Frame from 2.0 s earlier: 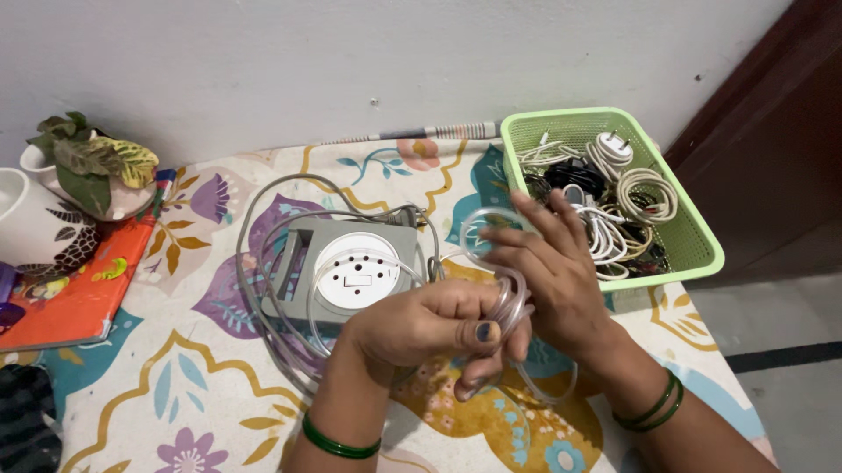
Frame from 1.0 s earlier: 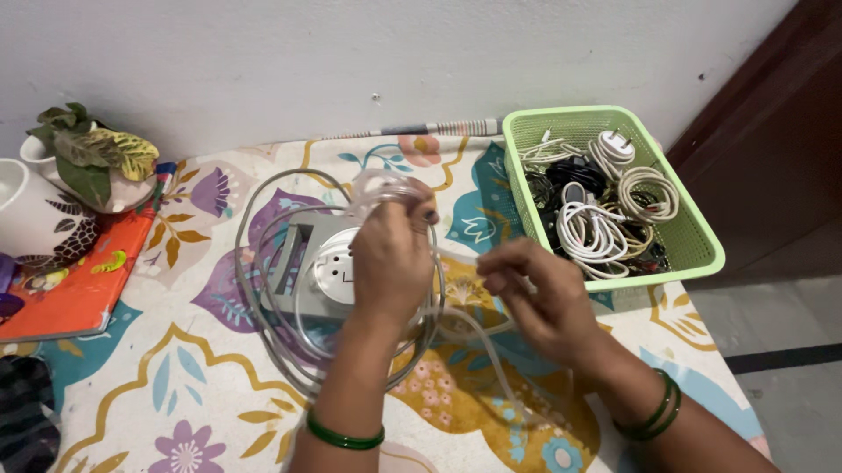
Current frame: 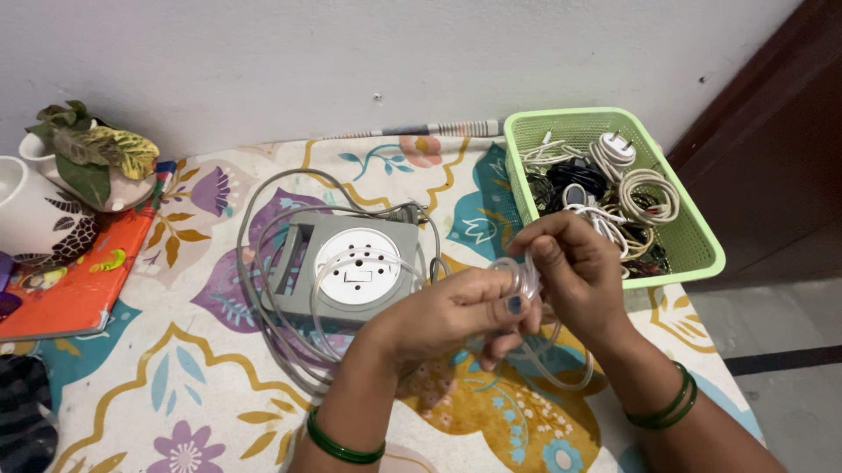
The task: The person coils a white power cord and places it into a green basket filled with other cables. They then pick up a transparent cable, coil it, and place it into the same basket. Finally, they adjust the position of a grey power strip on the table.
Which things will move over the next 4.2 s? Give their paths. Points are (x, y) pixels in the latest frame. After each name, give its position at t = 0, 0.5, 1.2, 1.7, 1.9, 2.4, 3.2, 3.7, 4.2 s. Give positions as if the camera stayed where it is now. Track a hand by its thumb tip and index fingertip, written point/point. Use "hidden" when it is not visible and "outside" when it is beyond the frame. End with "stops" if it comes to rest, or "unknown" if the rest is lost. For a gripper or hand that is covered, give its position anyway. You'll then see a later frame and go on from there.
transparent cable: (518, 282) (465, 230) (397, 200) (459, 227) (463, 233) (456, 226) (489, 276) (462, 239) (389, 193)
left hand: (526, 302)/(526, 331) (430, 206)/(469, 241) (442, 209)/(430, 206) (491, 238)/(486, 247) (499, 253)/(491, 250) (483, 258)/(466, 253) (492, 297)/(503, 307) (452, 279)/(484, 280) (430, 206)/(431, 197)
right hand: (537, 241)/(525, 240) (479, 283)/(463, 289) (496, 297)/(472, 270) (525, 245)/(518, 243) (527, 245)/(526, 234) (531, 240)/(524, 223) (566, 209)/(548, 197) (488, 294)/(489, 283) (482, 271)/(494, 267)

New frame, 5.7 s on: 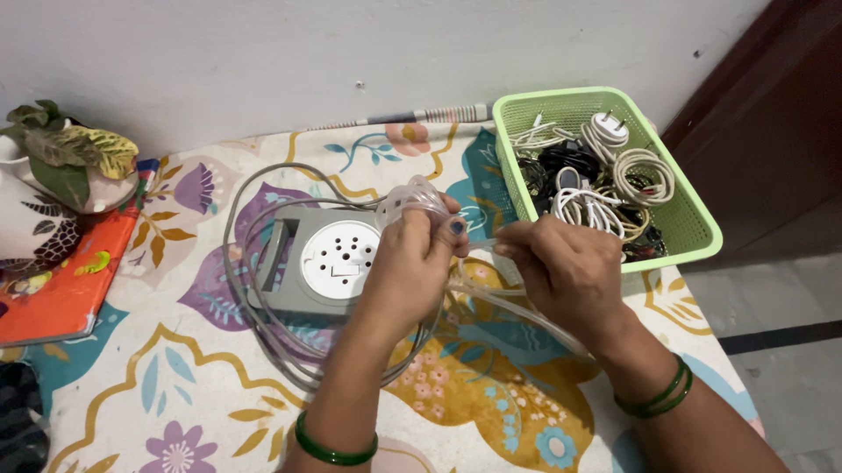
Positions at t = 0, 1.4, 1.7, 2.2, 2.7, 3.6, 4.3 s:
transparent cable: (416, 209) (529, 302) (509, 286) (401, 194) (381, 196) (491, 257) (373, 196)
left hand: (451, 222)/(453, 215) (536, 360)/(541, 355) (490, 334)/(493, 341) (412, 199)/(419, 191) (427, 199)/(419, 200) (460, 260)/(484, 296) (419, 194)/(407, 163)
right hand: (498, 240)/(506, 238) (514, 228)/(507, 227) (484, 297)/(484, 245) (449, 277)/(462, 273) (507, 248)/(500, 247) (508, 251)/(484, 206) (449, 290)/(432, 248)

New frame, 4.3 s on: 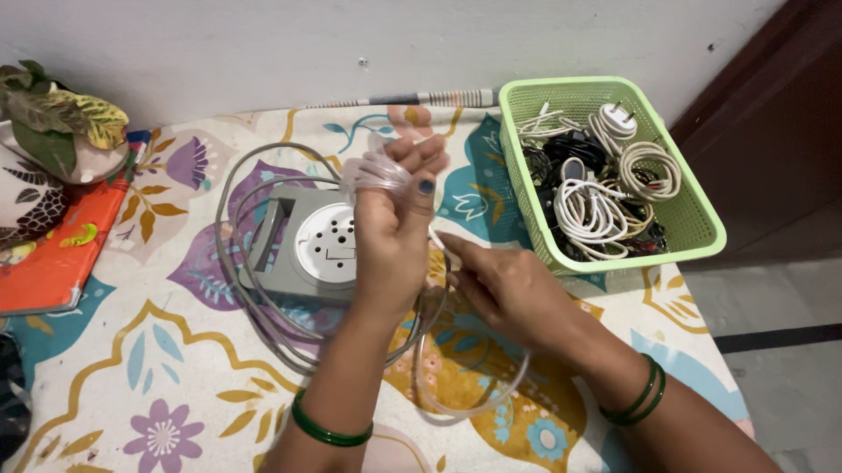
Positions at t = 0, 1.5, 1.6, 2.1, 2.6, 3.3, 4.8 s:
transparent cable: (379, 177) (445, 209) (423, 192) (400, 182) (483, 233) (488, 255) (490, 234)
left hand: (427, 177)/(416, 144) (419, 208)/(431, 199) (408, 192)/(415, 181) (428, 196)/(431, 188) (501, 273)/(507, 261) (502, 307)/(512, 298) (470, 243)/(476, 202)
right hand: (452, 277)/(437, 234) (468, 264)/(462, 255) (463, 275)/(450, 249) (521, 253)/(509, 239) (513, 238)/(523, 217) (494, 262)/(496, 246) (509, 243)/(493, 209)

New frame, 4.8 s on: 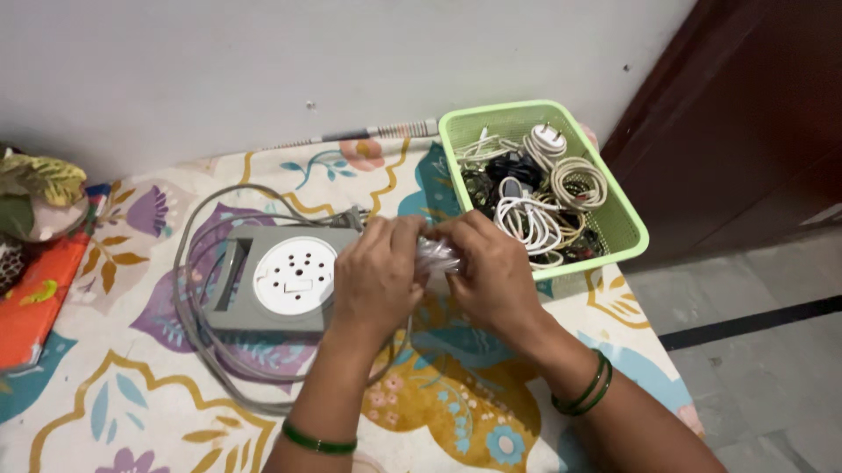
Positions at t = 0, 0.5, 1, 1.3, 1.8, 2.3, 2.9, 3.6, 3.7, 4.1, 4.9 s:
transparent cable: (435, 256) (455, 260) (440, 261) (421, 248) (426, 248) (431, 247) (426, 253) (422, 251) (421, 250) (427, 253) (453, 247)
left hand: (420, 266)/(419, 228) (433, 271)/(443, 230) (417, 272)/(424, 235) (414, 242)/(401, 232) (421, 238)/(408, 244) (429, 240)/(415, 234) (434, 242)/(416, 236) (416, 232)/(414, 237) (413, 232)/(413, 236) (419, 240)/(423, 232) (405, 255)/(425, 227)
right hand: (454, 263)/(435, 233) (459, 257)/(465, 201) (452, 264)/(444, 217) (443, 260)/(434, 252) (433, 257)/(438, 235) (430, 261)/(437, 245) (446, 252)/(445, 235) (445, 251)/(452, 227) (444, 254)/(452, 226) (436, 263)/(434, 235) (467, 231)/(468, 215)

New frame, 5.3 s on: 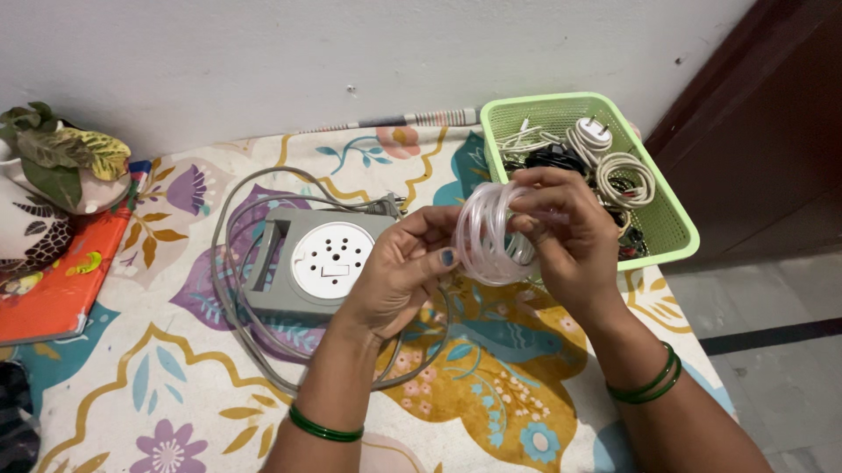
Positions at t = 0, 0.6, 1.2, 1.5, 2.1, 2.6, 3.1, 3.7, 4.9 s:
transparent cable: (499, 234) (493, 228) (476, 236) (476, 256) (470, 251) (478, 250) (489, 244) (710, 216) (562, 113)
green plastic basket of cables: (585, 184) (585, 184) (585, 184) (585, 184) (585, 184) (585, 184) (585, 184) (578, 180) (553, 234)
left hand: (454, 256)/(466, 221) (455, 231)/(453, 210) (419, 224)/(434, 206) (425, 225)/(450, 213) (471, 257)/(453, 212) (466, 258)/(454, 199) (475, 241)/(463, 199) (586, 270)/(576, 254) (484, 178)/(494, 173)
right hand: (515, 218)/(516, 205) (518, 213)/(518, 200) (499, 222)/(503, 207) (491, 245)/(493, 231) (487, 245)/(493, 232) (503, 230)/(503, 213) (479, 246)/(486, 203) (742, 184)/(737, 168) (568, 74)/(556, 71)

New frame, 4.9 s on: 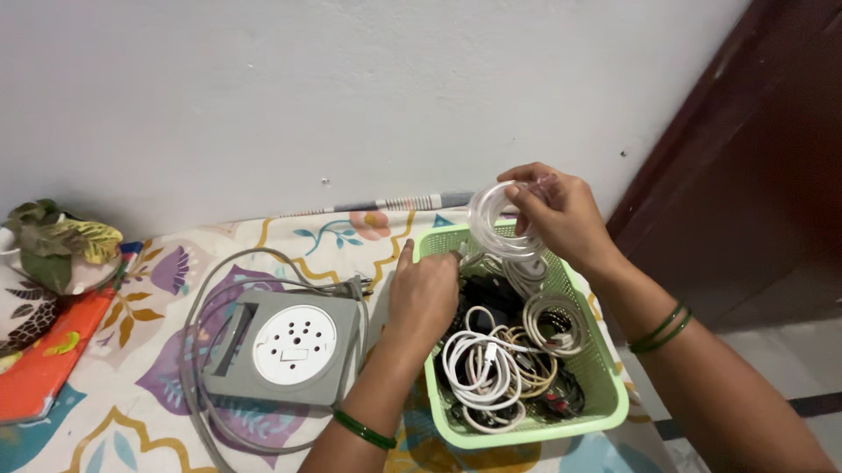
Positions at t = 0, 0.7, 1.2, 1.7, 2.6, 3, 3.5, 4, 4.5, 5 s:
transparent cable: (508, 221) (501, 238) (487, 272) (446, 230) (472, 273) (474, 276) stops
left hand: (446, 275)/(456, 270) (479, 254)/(461, 250) (475, 267)/(460, 244) (425, 232)/(426, 222) (443, 258)/(443, 233) (454, 265)/(442, 232) (454, 258)/(445, 249) (446, 254)/(444, 245) (442, 272)/(447, 260) (467, 287)/(456, 249)
right hand: (507, 189)/(500, 183) (505, 209)/(493, 204) (483, 259)/(472, 235) (488, 279)/(467, 244) (521, 306)/(485, 297) (510, 308)/(491, 297) (505, 291)/(489, 271) (506, 299)/(478, 279) (489, 310)/(479, 270) (551, 250)/(544, 228)

